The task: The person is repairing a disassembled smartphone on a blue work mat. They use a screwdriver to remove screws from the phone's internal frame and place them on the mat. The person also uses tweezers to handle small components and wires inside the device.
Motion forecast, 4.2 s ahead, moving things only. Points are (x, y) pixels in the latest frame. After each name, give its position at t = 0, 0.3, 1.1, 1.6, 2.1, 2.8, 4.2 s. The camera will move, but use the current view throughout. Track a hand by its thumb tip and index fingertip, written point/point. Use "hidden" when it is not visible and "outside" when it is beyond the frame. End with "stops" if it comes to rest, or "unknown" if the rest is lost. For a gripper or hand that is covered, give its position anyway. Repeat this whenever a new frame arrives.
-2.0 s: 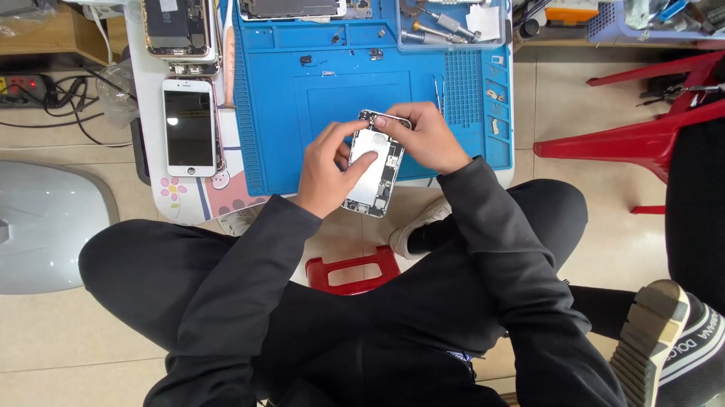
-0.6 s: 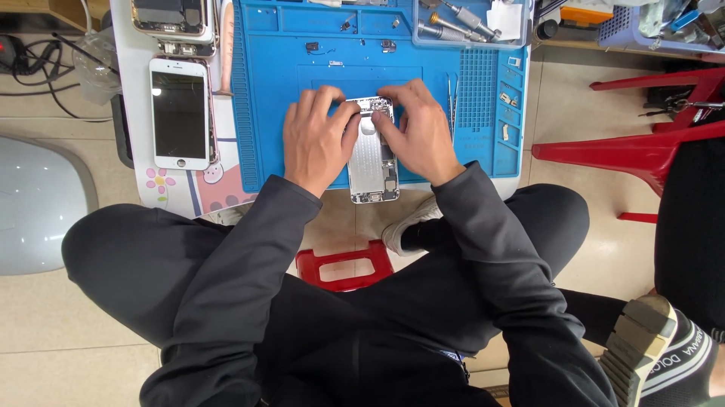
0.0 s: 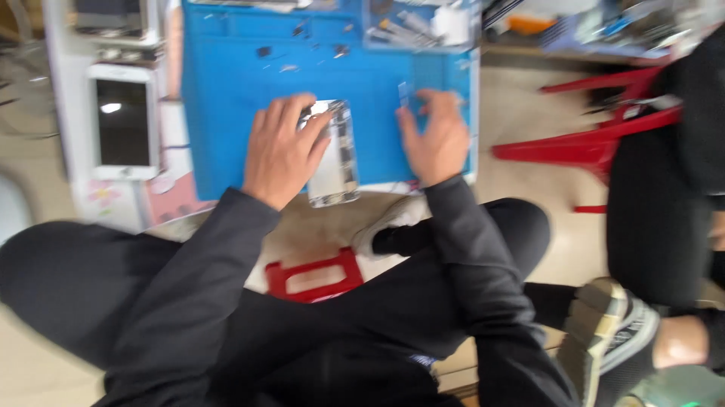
opened smartphone housing: (331, 154) (326, 150) (326, 134) stops
curved metal tweezers: (404, 99) (400, 107) (390, 142) (370, 154) stops
left hand: (325, 135)/(323, 120) (345, 230)/(357, 171) (345, 189)/(338, 155) stops
right hand: (402, 111)/(418, 95) (400, 116)/(406, 104) (387, 145)/(379, 135) (364, 151)/(358, 151) stops

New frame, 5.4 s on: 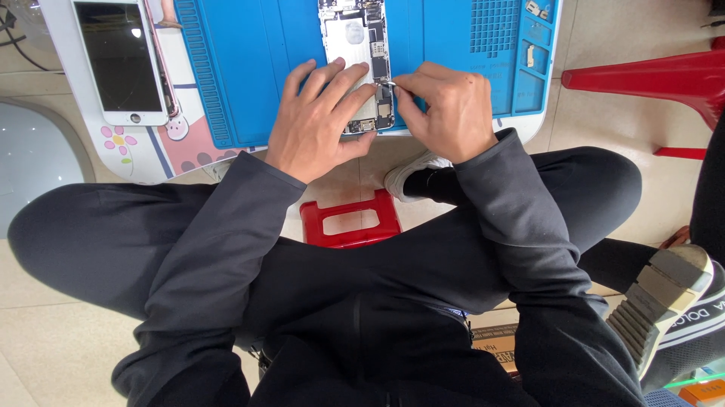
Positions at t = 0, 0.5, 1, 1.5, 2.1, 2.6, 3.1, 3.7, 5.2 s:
curved metal tweezers: (403, 89) (404, 89) (403, 88) (434, 78) (448, 61) (451, 89) (480, 67) (450, 81) (424, 84)
right hand: (400, 85)/(394, 82) (402, 84)/(393, 83) (402, 85)/(393, 83) (421, 73)/(415, 68) (456, 66)/(449, 40) (472, 76)/(456, 54) (454, 67)/(447, 55) (434, 78)/(431, 71) (399, 84)/(394, 87)

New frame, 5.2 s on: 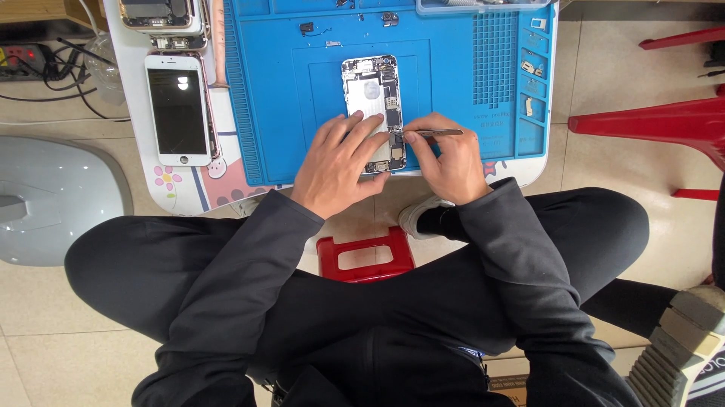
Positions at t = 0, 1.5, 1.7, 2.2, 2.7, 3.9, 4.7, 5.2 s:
curved metal tweezers: (431, 132) (430, 133) (429, 136) (428, 131) (436, 113) (436, 109) (450, 118) (419, 133)
left hand: (388, 173)/(387, 137) (388, 173)/(388, 137) (389, 173)/(388, 137) (389, 172)/(388, 137) (390, 171)/(389, 135) (390, 173)/(386, 135) (390, 173)/(388, 136) (392, 159)/(375, 106)
right hand: (409, 132)/(404, 135) (411, 130)/(403, 133) (410, 130)/(402, 133) (410, 129)/(402, 133) (412, 118)/(405, 131) (413, 116)/(406, 120) (440, 108)/(424, 104) (401, 131)/(402, 116)

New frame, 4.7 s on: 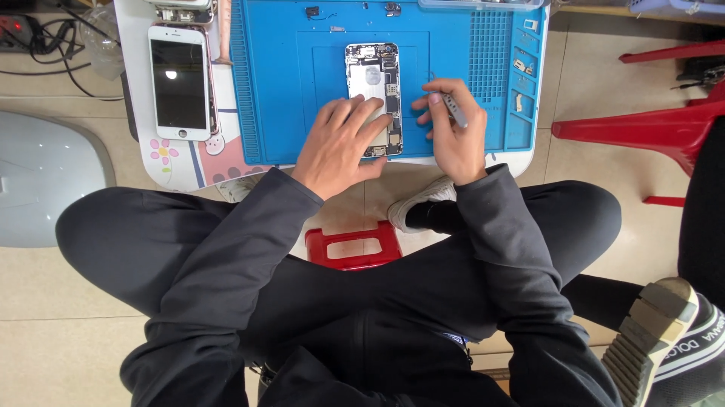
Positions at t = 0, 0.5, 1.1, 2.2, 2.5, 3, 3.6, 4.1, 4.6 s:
curved metal tweezers: (449, 103) (418, 116) (407, 120) (443, 31) outside (396, 2) (396, 3) (407, 23) (402, 42)
left hand: (387, 158)/(387, 120) (390, 141)/(376, 90) (374, 97)/(356, 52) (367, 121)/(365, 82) (369, 99)/(366, 63) (377, 103)/(369, 56) (376, 101)/(366, 56) (374, 90)/(365, 53) (374, 85)/(365, 52)
right hand: (439, 94)/(424, 89) (401, 114)/(403, 99) (387, 130)/(391, 108) (442, 13)/outside outside (391, 1)/outside outside (406, 17)/(404, 14) (400, 41)/(398, 36)

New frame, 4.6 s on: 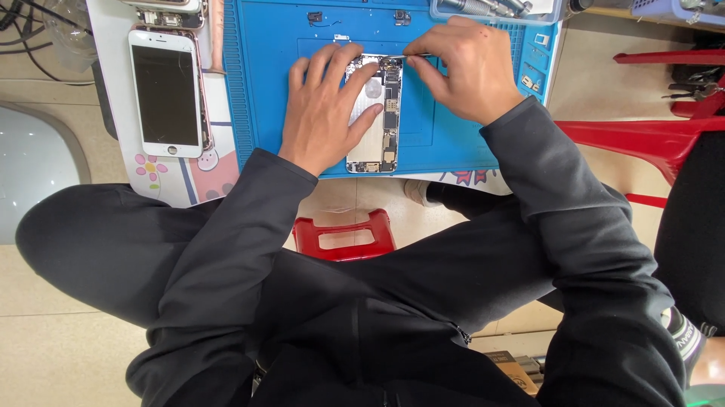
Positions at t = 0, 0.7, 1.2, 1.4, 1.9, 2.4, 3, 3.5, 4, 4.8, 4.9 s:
curved metal tweezers: (410, 57) (411, 55) (412, 55) (412, 55) (416, 53) (413, 56) (412, 57) (413, 55) (433, 30) (419, 16) (419, 15)
right hand: (409, 57)/(406, 50) (410, 55)/(407, 49) (412, 55)/(409, 48) (412, 56)/(409, 50) (414, 53)/(410, 50) (412, 57)/(407, 52) (412, 59)/(407, 54) (413, 59)/(411, 50) (450, 34)/outside (395, 21)/(394, 14) (395, 20)/(394, 14)

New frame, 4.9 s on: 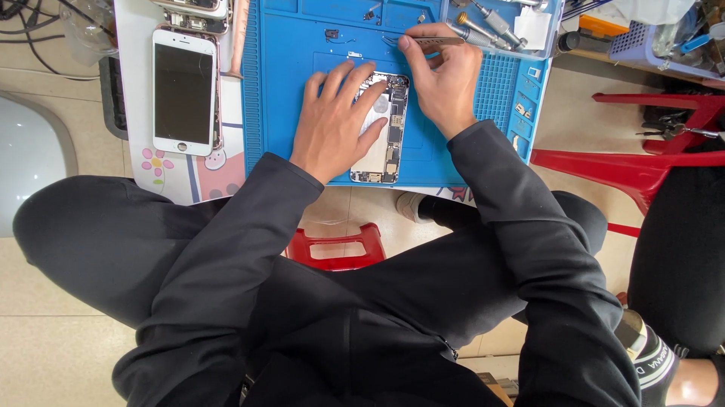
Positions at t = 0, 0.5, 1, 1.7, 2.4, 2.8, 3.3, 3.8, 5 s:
curved metal tweezers: (427, 41) (438, 50) (455, 91) (476, 151) (455, 186) (455, 182) (456, 147) (441, 90) (434, 90)
left hand: (385, 117)/(382, 84) (383, 100)/(375, 73) (391, 114)/(394, 111) (398, 132)/(395, 131) (405, 148)/(404, 140) (403, 148)/(402, 139) (405, 137)/(398, 109) (382, 111)/(377, 83) (381, 108)/(380, 81)
right hand: (406, 43)/(404, 38) (411, 49)/(404, 64) (424, 97)/(417, 108) (440, 141)/(443, 137) (434, 170)/(425, 170) (430, 164)/(424, 166) (427, 134)/(427, 133) (421, 88)/(419, 84) (416, 87)/(411, 106)

